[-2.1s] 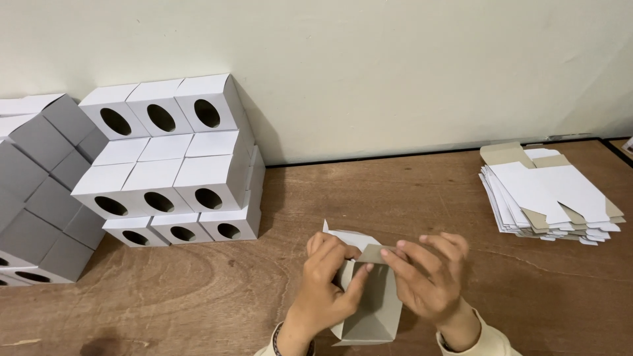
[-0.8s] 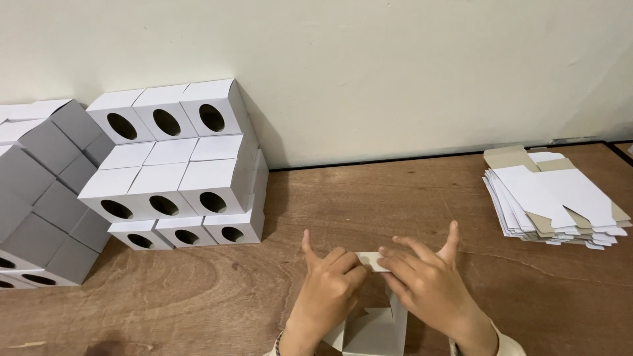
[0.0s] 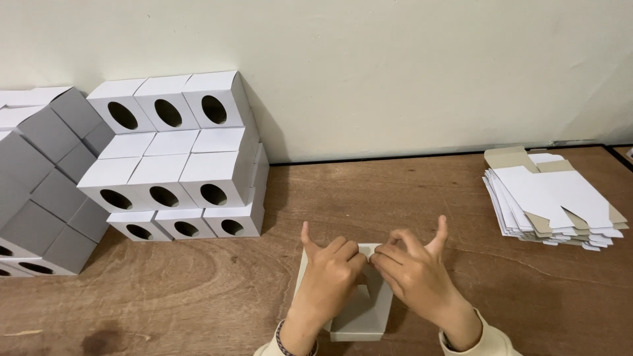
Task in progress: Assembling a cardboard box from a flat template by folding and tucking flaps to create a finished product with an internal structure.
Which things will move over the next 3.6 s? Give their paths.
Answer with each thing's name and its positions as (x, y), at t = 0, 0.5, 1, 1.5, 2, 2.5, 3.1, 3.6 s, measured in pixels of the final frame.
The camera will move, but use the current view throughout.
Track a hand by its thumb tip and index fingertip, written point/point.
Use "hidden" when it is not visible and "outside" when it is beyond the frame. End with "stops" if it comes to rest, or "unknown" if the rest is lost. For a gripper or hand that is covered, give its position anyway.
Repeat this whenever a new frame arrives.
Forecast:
white cardboard box template with oval window: (354, 289) (352, 279) (353, 243) (366, 215) (367, 212) (315, 205) (349, 188) (344, 186)
left hand: (346, 265)/(351, 276) (343, 255)/(346, 270) (343, 253)/(343, 276) (370, 247)/(372, 263) (364, 241)/(375, 248) (329, 241)/(335, 223) (351, 240)/(356, 220) (352, 240)/(359, 218)
right hand: (376, 261)/(377, 265) (375, 252)/(373, 256) (380, 247)/(382, 254) (402, 238)/(399, 251) (389, 249)/(382, 249) (372, 265)/(355, 248) (413, 234)/(410, 232) (405, 235)/(402, 240)

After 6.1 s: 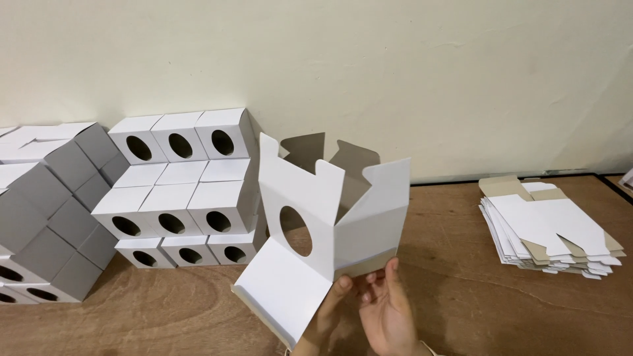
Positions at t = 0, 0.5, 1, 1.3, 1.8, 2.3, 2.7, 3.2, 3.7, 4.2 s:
white cardboard box template with oval window: (331, 220) (331, 222) (371, 220) (353, 255) (349, 246) (341, 253) (347, 258) (347, 259) (341, 259) (337, 258)
right hand: (395, 262)/(378, 255) (418, 249)/(412, 231) (405, 263)/(405, 256) (394, 261)/(393, 254) (389, 280)/(376, 280) (392, 294)/(381, 280) (380, 314)/(377, 302) (379, 317)/(381, 299) (376, 308)/(377, 298) (379, 308)/(382, 290)

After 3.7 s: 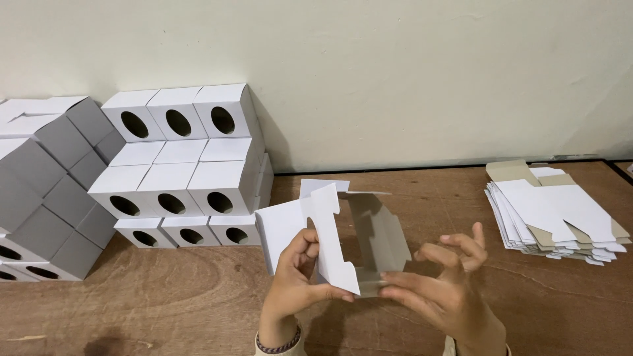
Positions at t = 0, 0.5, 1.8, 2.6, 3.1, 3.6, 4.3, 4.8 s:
white cardboard box template with oval window: (348, 242) (344, 241) (351, 239) (365, 243) (364, 243) (360, 246) stops
left hand: (350, 300)/(330, 244) (349, 293)/(334, 249) (363, 284)/(346, 241) (364, 278)/(360, 248) (365, 272)/(361, 249) (363, 275)/(354, 254) (369, 286)/(356, 242) (349, 278)/(343, 234)
right hand: (383, 291)/(385, 282) (386, 292)/(390, 275) (380, 281)/(394, 272) (386, 284)/(392, 283) (389, 282)/(388, 280) (378, 293)/(392, 288) (378, 297)/(390, 289) (378, 304)/(395, 291)

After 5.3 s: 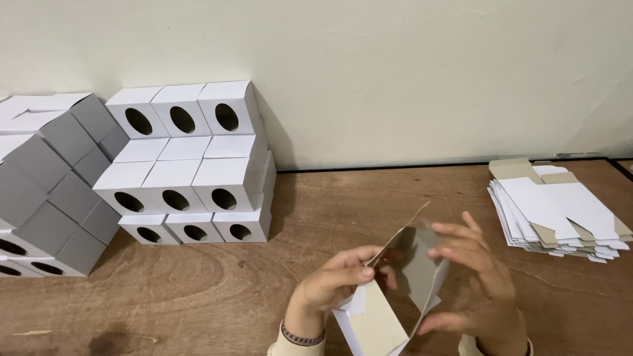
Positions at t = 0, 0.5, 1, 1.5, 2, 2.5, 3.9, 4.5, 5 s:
white cardboard box template with oval window: (391, 292) (416, 277) (392, 263) (392, 254) (367, 251) (366, 245) (396, 233) (386, 226) (356, 223)
left hand: (373, 273)/(399, 257) (377, 310)/(383, 258) (372, 296)/(361, 283) (375, 337)/(377, 281) (345, 289)/(332, 294) (388, 311)/(349, 305) (399, 291)/(397, 295) (376, 281)/(379, 288) (361, 279)/(357, 286)
right hand: (418, 330)/(442, 248) (423, 285)/(442, 274) (428, 298)/(438, 309) (395, 302)/(392, 298) (405, 304)/(416, 309) (417, 314)/(413, 299) (415, 290)/(405, 287) (403, 274)/(395, 271) (390, 263)/(382, 259)

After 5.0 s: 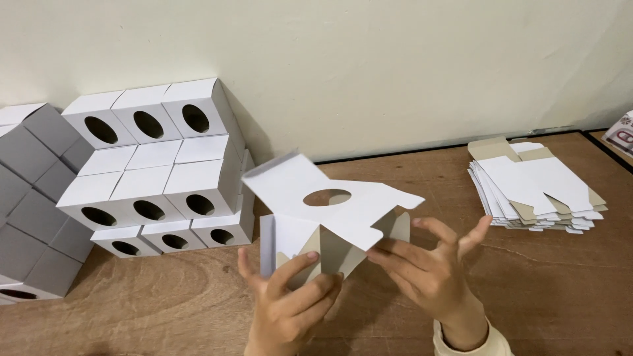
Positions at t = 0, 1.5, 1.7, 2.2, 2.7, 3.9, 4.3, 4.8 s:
white cardboard box template with oval window: (334, 222) (345, 228) (341, 226) (336, 224) (346, 230) (372, 242) (358, 241) (376, 225)
left hand: (343, 281)/(340, 288) (353, 294)/(348, 313) (352, 284)/(345, 299) (345, 281)/(337, 295) (337, 283)/(329, 272) (355, 286)/(347, 284) (340, 278)/(327, 280) (372, 280)/(348, 224)
right hand: (373, 261)/(364, 257) (387, 269)/(408, 282) (382, 263)/(402, 274) (401, 246)/(403, 263) (382, 257)/(386, 256) (362, 289)/(373, 285) (385, 277)/(397, 253) (434, 228)/(445, 217)

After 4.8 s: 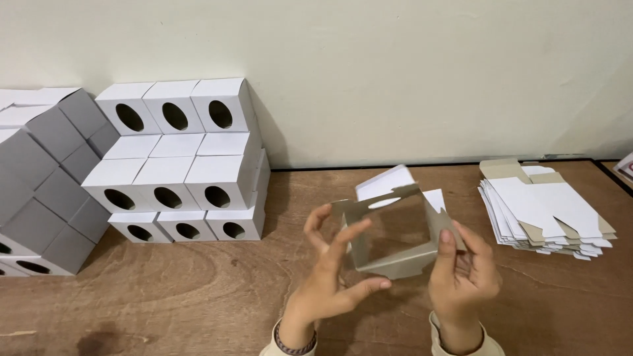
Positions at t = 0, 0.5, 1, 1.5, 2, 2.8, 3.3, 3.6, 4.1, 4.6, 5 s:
white cardboard box template with oval window: (391, 229) (346, 246) (385, 266) (364, 250) (349, 251) (353, 258) (373, 275) (364, 286) (361, 283) (360, 285) (345, 265)
left hand: (384, 280)/(365, 225) (325, 228)/(317, 211) (360, 248)/(337, 209) (336, 244)/(360, 224) (334, 250)/(358, 219) (336, 243)/(355, 235) (356, 247)/(360, 255) (347, 257)/(353, 267) (345, 262)/(347, 274) (347, 257)/(348, 271) (355, 255)/(356, 270)
right hand: (446, 237)/(458, 227) (415, 258)/(398, 244) (422, 225)/(432, 213) (388, 260)/(396, 224) (374, 241)/(377, 231) (374, 240)/(367, 229) (385, 248)/(383, 244) (377, 256)/(385, 261) (386, 259)/(381, 263) (381, 266)/(384, 269) (378, 265)/(374, 266)

